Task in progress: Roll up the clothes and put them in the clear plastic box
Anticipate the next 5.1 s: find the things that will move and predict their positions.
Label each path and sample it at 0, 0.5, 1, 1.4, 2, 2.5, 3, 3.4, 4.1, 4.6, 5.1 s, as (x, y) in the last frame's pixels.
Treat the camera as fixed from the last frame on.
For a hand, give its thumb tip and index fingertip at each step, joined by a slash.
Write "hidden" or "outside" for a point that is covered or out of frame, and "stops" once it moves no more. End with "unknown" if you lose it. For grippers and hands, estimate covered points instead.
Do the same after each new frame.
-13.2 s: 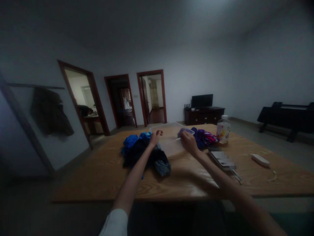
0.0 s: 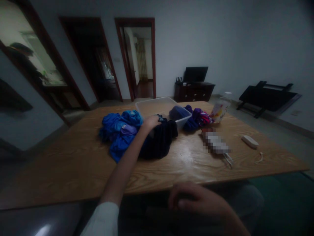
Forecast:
left hand: (160, 123)/(158, 122) (162, 125)/(159, 124) (163, 125)/(159, 124) (163, 125)/(160, 124) (163, 125)/(160, 124) (166, 118)/(164, 117) (165, 116)/(164, 116) (158, 114)/(158, 117) stops
right hand: (178, 204)/(171, 207) (181, 163)/(177, 165) (180, 164)/(177, 165) (180, 165)/(177, 165) (180, 164)/(177, 165) (181, 164)/(178, 164) (180, 165)/(177, 166) (180, 166)/(177, 166) (180, 166)/(177, 167) stops

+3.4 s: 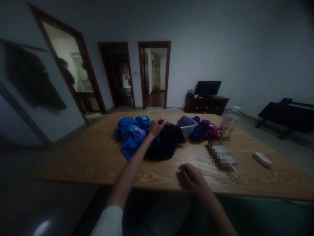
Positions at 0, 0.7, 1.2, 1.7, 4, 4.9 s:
clear plastic box: (172, 123) (171, 124) (171, 124) (171, 124) (179, 119) (177, 122)
black garment with gray patterned patch: (165, 142) (164, 141) (165, 142) (165, 141) (171, 144) (168, 143)
left hand: (166, 121)/(166, 123) (165, 122)/(165, 124) (165, 122)/(165, 123) (165, 122)/(165, 123) (169, 132)/(169, 129) (164, 134)/(165, 129)

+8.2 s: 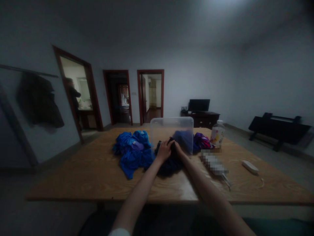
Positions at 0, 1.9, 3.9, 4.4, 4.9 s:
left hand: (170, 149)/(175, 141) (165, 147)/(165, 140) (165, 147)/(162, 139) unknown

